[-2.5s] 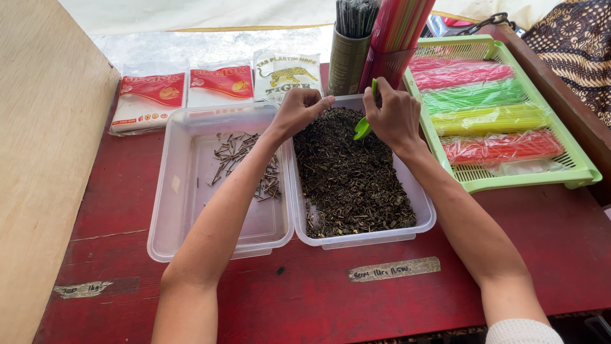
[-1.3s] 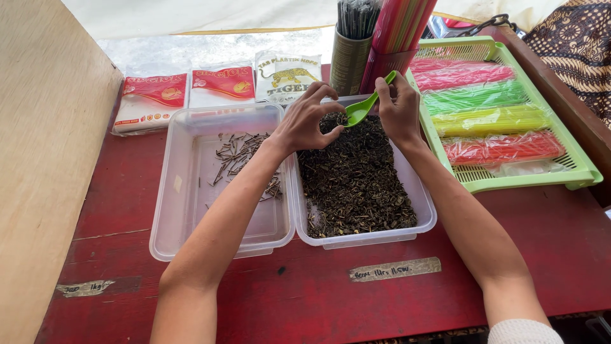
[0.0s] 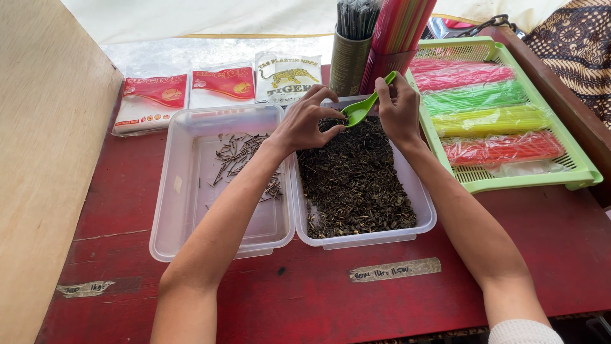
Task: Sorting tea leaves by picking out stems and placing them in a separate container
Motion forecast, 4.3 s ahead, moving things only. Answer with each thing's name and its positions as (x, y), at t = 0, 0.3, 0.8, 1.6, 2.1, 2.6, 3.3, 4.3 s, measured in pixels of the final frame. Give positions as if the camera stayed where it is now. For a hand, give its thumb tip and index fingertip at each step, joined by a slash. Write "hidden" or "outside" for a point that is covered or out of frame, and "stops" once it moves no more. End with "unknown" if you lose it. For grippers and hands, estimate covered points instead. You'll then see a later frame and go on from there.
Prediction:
green plastic spoon: (363, 108) (363, 108) (362, 109) (361, 109) (360, 105) (355, 100) (362, 122) (363, 115)
left hand: (343, 128)/(344, 120) (343, 129)/(343, 121) (342, 130)/(344, 125) (338, 131)/(339, 128) (331, 128)/(331, 124) (331, 123)/(328, 123) (335, 114)/(340, 112) (332, 111)/(341, 104)
right hand: (379, 77)/(375, 91) (379, 77)/(375, 92) (378, 78)/(374, 92) (377, 79)/(373, 93) (377, 78)/(373, 91) (363, 88)/(363, 95) (368, 90)/(375, 106) (378, 84)/(378, 96)

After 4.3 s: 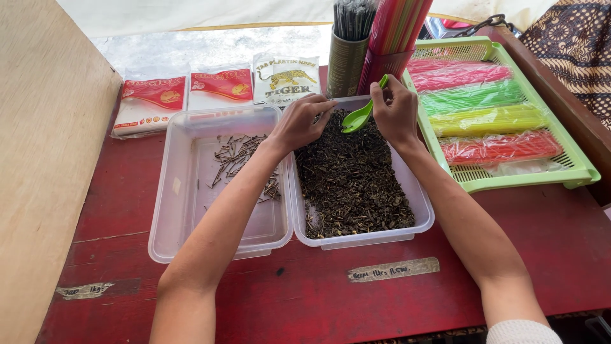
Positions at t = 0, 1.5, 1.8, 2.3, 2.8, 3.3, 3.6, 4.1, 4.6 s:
left hand: (331, 111)/(339, 104) (330, 113)/(343, 95) (334, 119)/(337, 117) (335, 120)/(340, 117) (337, 124)/(340, 122) (334, 119)/(338, 116) (339, 127)/(343, 125) (337, 124)/(341, 122) (337, 122)/(340, 120)

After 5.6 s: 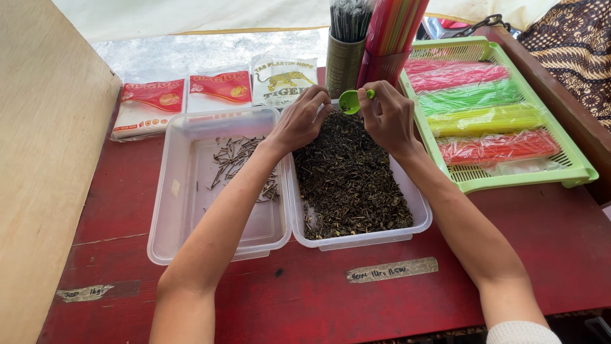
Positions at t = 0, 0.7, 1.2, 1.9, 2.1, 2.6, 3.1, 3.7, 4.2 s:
left hand: (330, 107)/(329, 109) (327, 109)/(327, 108) (326, 112)/(327, 110) (329, 111)/(329, 108) (329, 113)/(330, 111) (331, 118)/(332, 114) (333, 119)/(335, 114) (327, 107)/(326, 103) (275, 114)/(275, 115)
right hand: (359, 89)/(361, 96) (376, 80)/(370, 90) (368, 85)/(365, 96) stops

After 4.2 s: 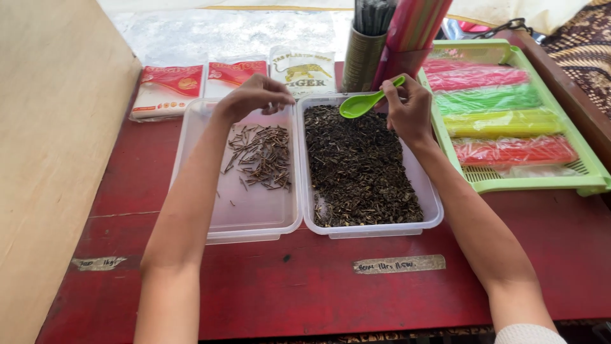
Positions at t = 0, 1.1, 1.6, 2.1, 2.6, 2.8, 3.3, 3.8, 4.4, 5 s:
green plastic spoon: (365, 102) (392, 79) (377, 89) (398, 166) (372, 130) (361, 111) (335, 114) (356, 124) (340, 116) (352, 137)
left hand: (293, 103)/(292, 104) (336, 105)/(338, 108) (334, 98)/(338, 99) (332, 96)/(334, 99) (332, 92)/(336, 94) (330, 84)/(334, 89) (323, 76)/(327, 79) (327, 81)/(331, 84) stops
right hand: (390, 81)/(381, 90) (386, 76)/(393, 83) (373, 89)/(379, 91) (376, 147)/(393, 158) (368, 108)/(369, 123) (363, 108)/(364, 106) (351, 126)/(337, 111) (376, 120)/(360, 121) (353, 118)/(355, 122) (366, 130)/(368, 132)

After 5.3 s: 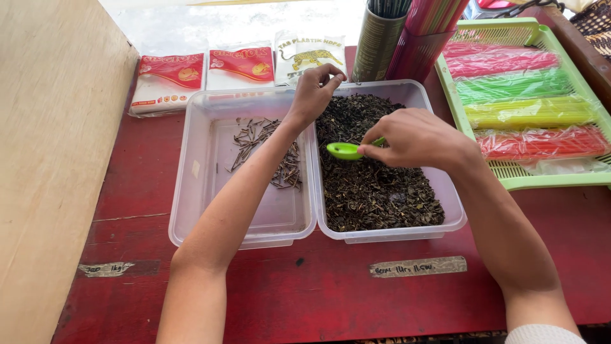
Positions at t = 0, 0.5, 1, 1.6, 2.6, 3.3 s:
green plastic spoon: (350, 150) (338, 149) (334, 147) (328, 130) (368, 114) (385, 93)
right hand: (359, 153)/(363, 150) (355, 146)/(362, 151) (348, 146)/(356, 153) (338, 134)/(346, 141) (373, 112)/(383, 117) (401, 92)/(407, 86)

